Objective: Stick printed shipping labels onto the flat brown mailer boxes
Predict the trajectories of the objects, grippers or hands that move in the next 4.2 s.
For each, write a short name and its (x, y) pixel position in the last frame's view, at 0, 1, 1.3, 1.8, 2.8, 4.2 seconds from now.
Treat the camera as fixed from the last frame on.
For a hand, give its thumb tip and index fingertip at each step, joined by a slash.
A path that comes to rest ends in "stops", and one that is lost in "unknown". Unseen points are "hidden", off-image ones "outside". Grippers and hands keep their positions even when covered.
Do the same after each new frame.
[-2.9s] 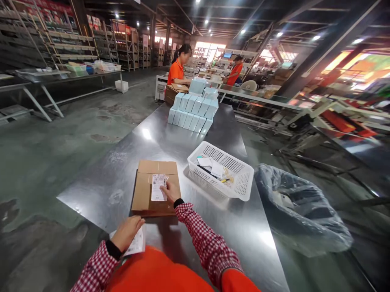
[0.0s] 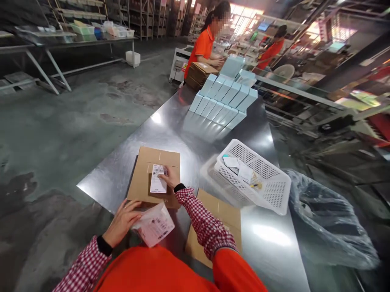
strip of printed shipping labels: (154, 225) (146, 224) (143, 219) (140, 213) (147, 220) (149, 219)
flat brown mailer box: (155, 176) (202, 215) (220, 230) stops
white shipping label: (158, 179) (202, 218) (220, 234) (220, 234) (220, 234) hidden
white shipping label: hidden hidden hidden hidden (157, 181) (217, 225)
left hand: (139, 216)/(144, 216) (145, 213)/(147, 216) (141, 210)/(146, 209) (137, 222)/(140, 204) (139, 209)/(139, 212) (139, 208)/(140, 212)

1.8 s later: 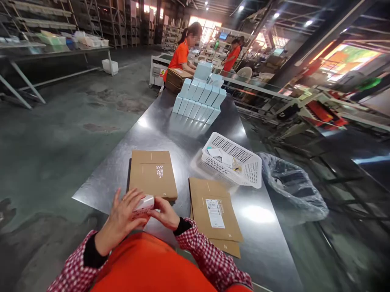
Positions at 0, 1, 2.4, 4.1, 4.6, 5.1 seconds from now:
strip of printed shipping labels: (144, 205) (150, 216) (152, 214) (137, 218) (137, 215) (129, 211)
flat brown mailer box: hidden hidden (153, 175) hidden (209, 202) (208, 202)
white shipping label: hidden (153, 179) (211, 206) (211, 206) hidden hidden
white shipping label: hidden hidden hidden (153, 179) (208, 204) (207, 204)
left hand: (142, 213)/(143, 197) (141, 207)/(141, 210) (140, 206)/(142, 210) (134, 208)/(137, 211) (133, 202)/(135, 206) (126, 197)/(125, 202)
right hand: (147, 212)/(148, 206) (154, 175)/(156, 167) unknown

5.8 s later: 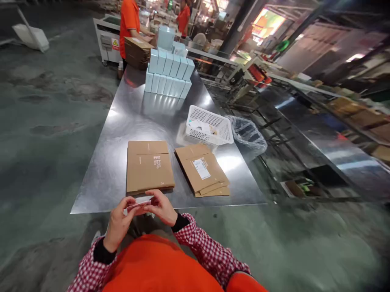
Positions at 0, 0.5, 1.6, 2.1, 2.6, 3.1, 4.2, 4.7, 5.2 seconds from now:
strip of printed shipping labels: (140, 203) (148, 192) (148, 202) (141, 195) (142, 194) (147, 195) (142, 201) (147, 193) (144, 194)
flat brown mailer box: (149, 165) (149, 165) (160, 169) (213, 170) (213, 170) (213, 170) (213, 170) hidden hidden
flat brown mailer box: hidden hidden (151, 162) (151, 162) (151, 162) (151, 162) (151, 167) (203, 171) (203, 171)
white shipping label: hidden (157, 166) (162, 169) (214, 173) (214, 173) (214, 173) (214, 173) hidden hidden
white shipping label: hidden hidden hidden hidden hidden (155, 167) (202, 174) stops
left hand: (137, 206)/(136, 202) (134, 202)/(135, 201) (139, 197)/(142, 199) (130, 184)/(134, 187) (141, 194)/(138, 189) (134, 201)/(136, 201) (136, 196)/(139, 198) (139, 190)/(143, 189) (145, 196)/(143, 190)
right hand: (143, 207)/(143, 198) (161, 163)/(159, 164) (183, 167)/(181, 165) (152, 208)/(146, 194) (144, 196)/(144, 190) (161, 160)/(157, 161) (171, 169)/(173, 167) (178, 183)/(179, 171) (145, 195)/(147, 194)

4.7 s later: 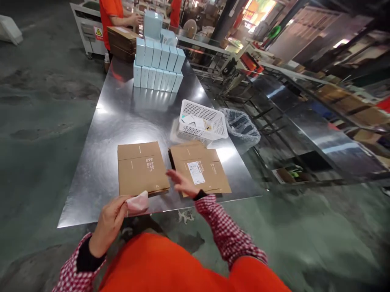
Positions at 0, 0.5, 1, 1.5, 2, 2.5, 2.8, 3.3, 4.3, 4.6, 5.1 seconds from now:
strip of printed shipping labels: (137, 204) (135, 204) (136, 206) (135, 210) (135, 208) (142, 206) (148, 205) stops
left hand: (127, 203)/(133, 199) (136, 207)/(134, 198) (131, 198)/(129, 194) (129, 203)/(132, 206) (128, 202)/(129, 207) (137, 199)/(138, 202) (144, 194)/(147, 196) stops
right hand: (172, 186)/(172, 173) (136, 204)/(139, 201) (139, 193)/(141, 194) (144, 169)/(143, 161) (150, 168)/(152, 160) (153, 164)/(152, 158) (150, 161)/(146, 157) (150, 162)/(147, 159) (150, 162)/(150, 163) (152, 161)/(150, 162) (147, 163)/(147, 164)

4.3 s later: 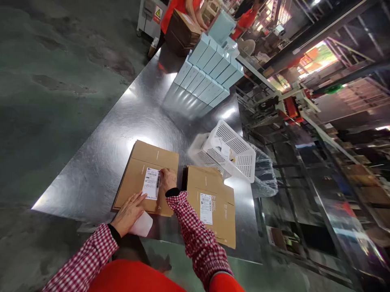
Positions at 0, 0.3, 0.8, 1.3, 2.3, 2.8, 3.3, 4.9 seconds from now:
strip of printed shipping labels: (141, 225) (141, 224) (141, 224) (142, 224) (134, 229) (130, 221) (143, 246) hidden
flat brown mailer box: (147, 178) (147, 178) (147, 178) (147, 178) (147, 178) (148, 175) hidden (237, 222)
white shipping label: (151, 183) (151, 182) (151, 183) (153, 186) (152, 177) (150, 181) hidden (234, 225)
left hand: (142, 209)/(143, 214) (142, 209)/(143, 212) (142, 208)/(142, 213) (141, 208)/(141, 213) (130, 218)/(129, 224) (125, 210)/(127, 212) (133, 240)/(134, 242) unknown
right hand: (161, 172)/(160, 172) (164, 171)/(161, 171) (158, 171)/(157, 172) (165, 174)/(163, 174) (138, 188)/(140, 173) (170, 178)/(172, 174) unknown

